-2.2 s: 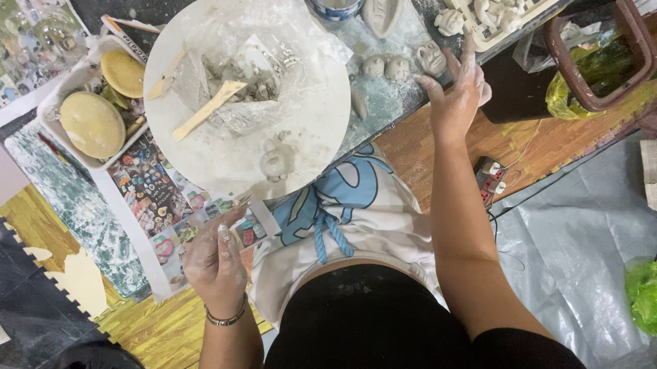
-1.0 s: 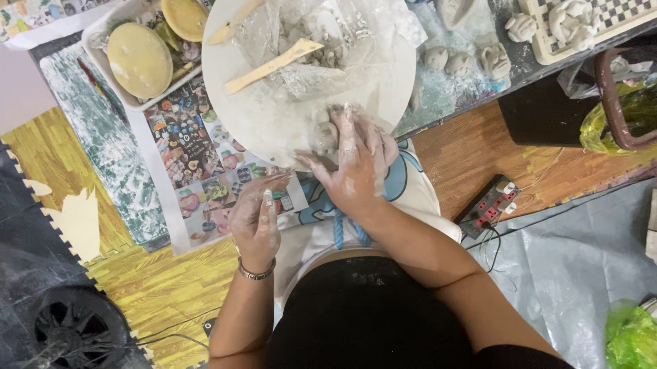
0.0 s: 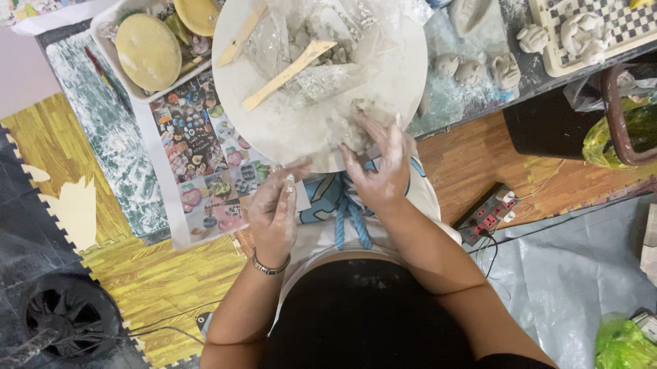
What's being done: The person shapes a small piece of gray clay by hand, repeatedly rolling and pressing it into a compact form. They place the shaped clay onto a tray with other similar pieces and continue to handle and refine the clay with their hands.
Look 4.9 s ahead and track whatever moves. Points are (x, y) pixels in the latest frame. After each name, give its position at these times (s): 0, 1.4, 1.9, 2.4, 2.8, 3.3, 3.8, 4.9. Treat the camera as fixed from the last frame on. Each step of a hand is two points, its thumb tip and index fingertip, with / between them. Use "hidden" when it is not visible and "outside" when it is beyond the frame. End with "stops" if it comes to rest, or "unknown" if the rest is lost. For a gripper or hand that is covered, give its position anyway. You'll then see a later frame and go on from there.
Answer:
small rounded gray clay figure: (355, 134) (533, 31) (515, 24) (511, 31) stops
heart-shaped gray clay dish: (470, 14) (470, 14) (470, 14) (470, 14) (470, 14) (477, 9) (485, 4) (489, 1)
left hand: (290, 182)/(296, 171) (328, 190)/(301, 148) (332, 188)/(306, 146) (334, 188)/(310, 146) (333, 190)/(312, 146) (331, 187)/(313, 146) stops
right hand: (343, 146)/(398, 112) (505, 44)/outside (492, 34)/outside (498, 34)/outside (506, 32)/outside (470, 38)/outside (469, 37)/outside (445, 90)/(466, 47)

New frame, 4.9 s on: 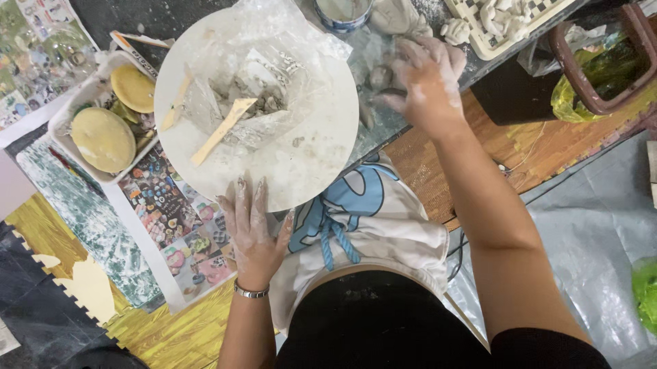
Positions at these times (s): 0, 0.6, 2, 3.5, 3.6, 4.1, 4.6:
right hand: (379, 101)/(386, 59) (381, 84)/(380, 53) (411, 81)/(409, 44) (410, 92)/(418, 61) (407, 92)/(418, 56) (380, 36)/outside (386, 32)/outside

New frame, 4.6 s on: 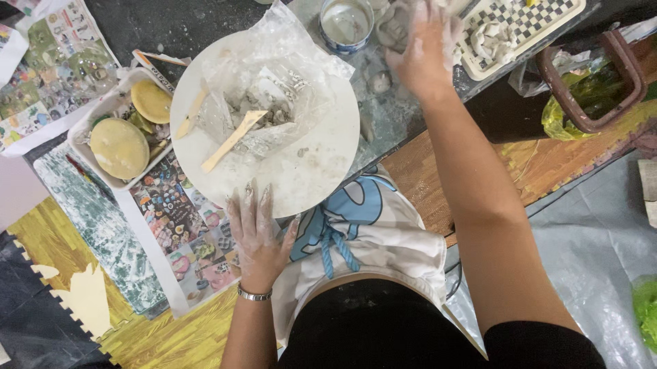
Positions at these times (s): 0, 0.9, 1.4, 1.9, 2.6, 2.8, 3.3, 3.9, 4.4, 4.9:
heart-shaped gray clay dish: (396, 26) (537, 33) (513, 31) (417, 26) (395, 30) (396, 42) stops
right hand: (386, 51)/outside (480, 38)/(575, 58) (462, 40)/(533, 42) (398, 37)/outside (385, 42)/outside (417, 15)/outside (413, 24)/outside (474, 22)/(490, 8) (447, 80)/(457, 46) (457, 69)/(453, 34)

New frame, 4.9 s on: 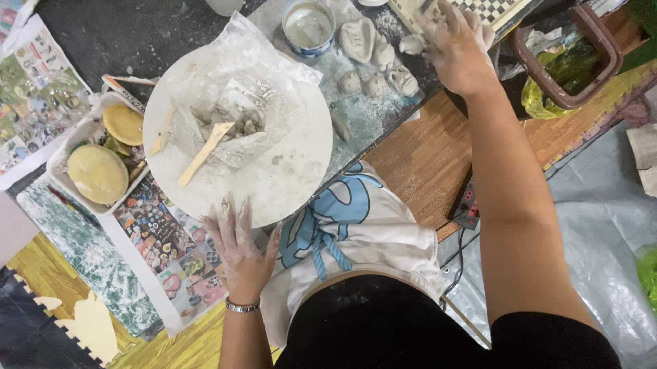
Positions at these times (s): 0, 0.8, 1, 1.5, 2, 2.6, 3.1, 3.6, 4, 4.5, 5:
small pale sculpted clay piece: (412, 44) (411, 56) (378, 109) (367, 106) stops
right hand: (425, 60)/(417, 26) (411, 75)/(412, 50) (383, 111)/(370, 106) (379, 111)/(371, 89) (368, 124)/(379, 103) (361, 141)/(371, 120) (330, 186)/(350, 143) stops

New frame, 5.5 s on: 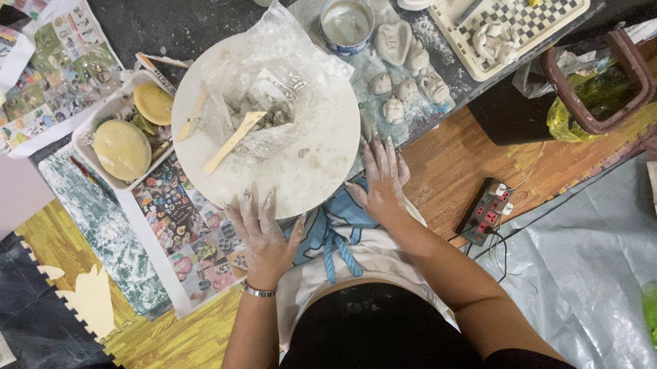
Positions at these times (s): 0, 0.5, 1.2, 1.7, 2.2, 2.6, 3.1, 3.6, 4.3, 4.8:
soft lump of gray clay: hidden hidden hidden hidden (284, 111) (267, 159) (269, 168) (271, 175) (262, 185) (266, 190)
left hand: (300, 220)/(270, 193) (299, 221)/(269, 193) (266, 225)/(215, 183) (285, 164)/(217, 107) (282, 163)/(216, 105) (273, 170)/(255, 137) (244, 168)/(249, 159) (263, 170)/(279, 169) (283, 183)/(283, 159) (246, 193)/(281, 194)
right hand: (347, 186)/(369, 147) (360, 173)/(379, 140) (288, 114)/(273, 100) (286, 128)/(286, 114) (282, 110)/(283, 105) (273, 149)/(277, 150) (279, 152)/(272, 145) (262, 189)/(248, 155) (249, 187)/(247, 178) (300, 116)/(299, 121)

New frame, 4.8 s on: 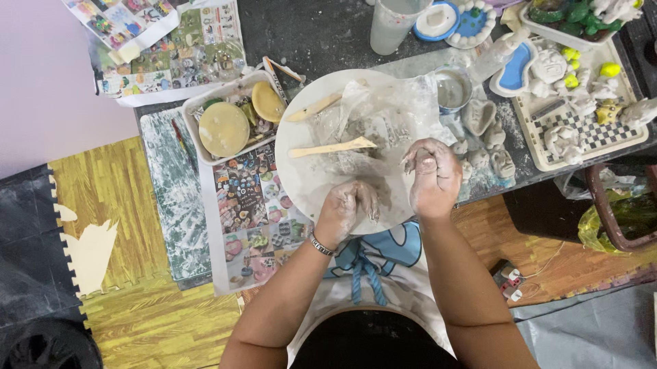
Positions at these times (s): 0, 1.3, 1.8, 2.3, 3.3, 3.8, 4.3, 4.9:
soft lump of gray clay: (359, 202) (365, 195) (360, 195) (366, 195) (382, 193) (374, 194) (382, 205) (392, 219)
left hand: (349, 199)/(365, 209) (360, 187)/(373, 206) (357, 183)/(371, 200) (360, 183)/(372, 203) (384, 201)/(384, 187) (358, 209)/(364, 168) (400, 225)/(394, 171) (367, 207)/(385, 161)
right hand: (426, 151)/(412, 154) (409, 7)/outside unknown

